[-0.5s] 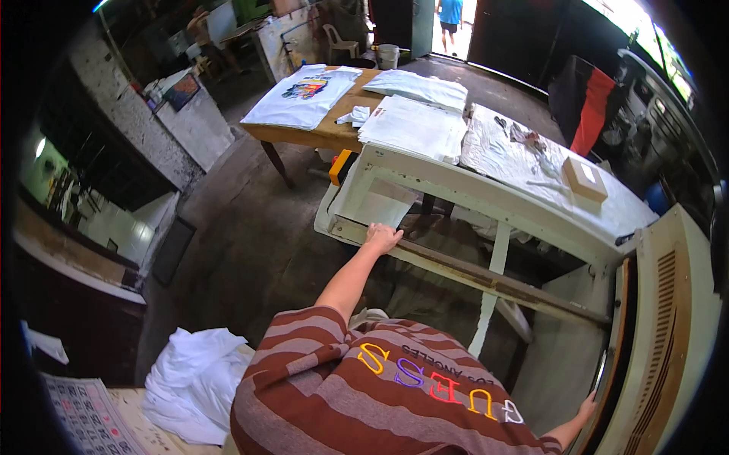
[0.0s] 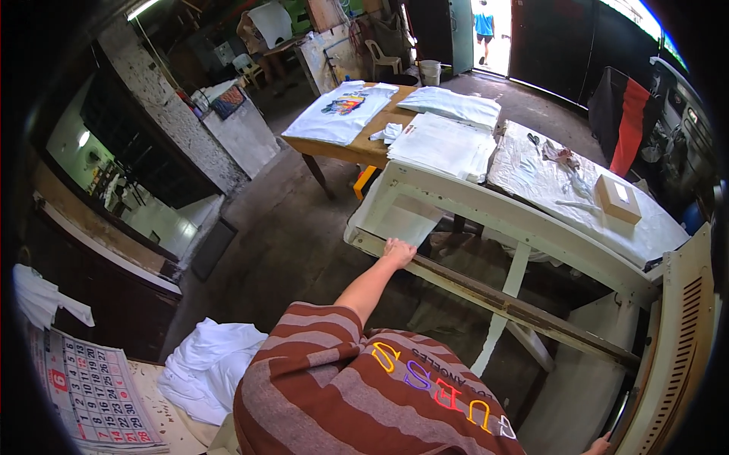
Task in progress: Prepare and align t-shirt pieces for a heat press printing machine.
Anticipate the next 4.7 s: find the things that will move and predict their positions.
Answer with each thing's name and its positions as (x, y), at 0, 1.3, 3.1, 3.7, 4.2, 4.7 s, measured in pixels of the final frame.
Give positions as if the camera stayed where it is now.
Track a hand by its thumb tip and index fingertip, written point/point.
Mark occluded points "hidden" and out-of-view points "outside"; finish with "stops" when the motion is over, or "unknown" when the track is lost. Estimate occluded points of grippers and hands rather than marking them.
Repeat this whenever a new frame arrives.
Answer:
left hand: (417, 247)/(410, 251) (423, 251)/(416, 250) (293, 355)/(297, 359) (281, 399)/(284, 409) (273, 356)/(275, 356) (286, 366)/(285, 368)
right hand: (611, 433)/(605, 449) (592, 343)/(607, 335) unknown

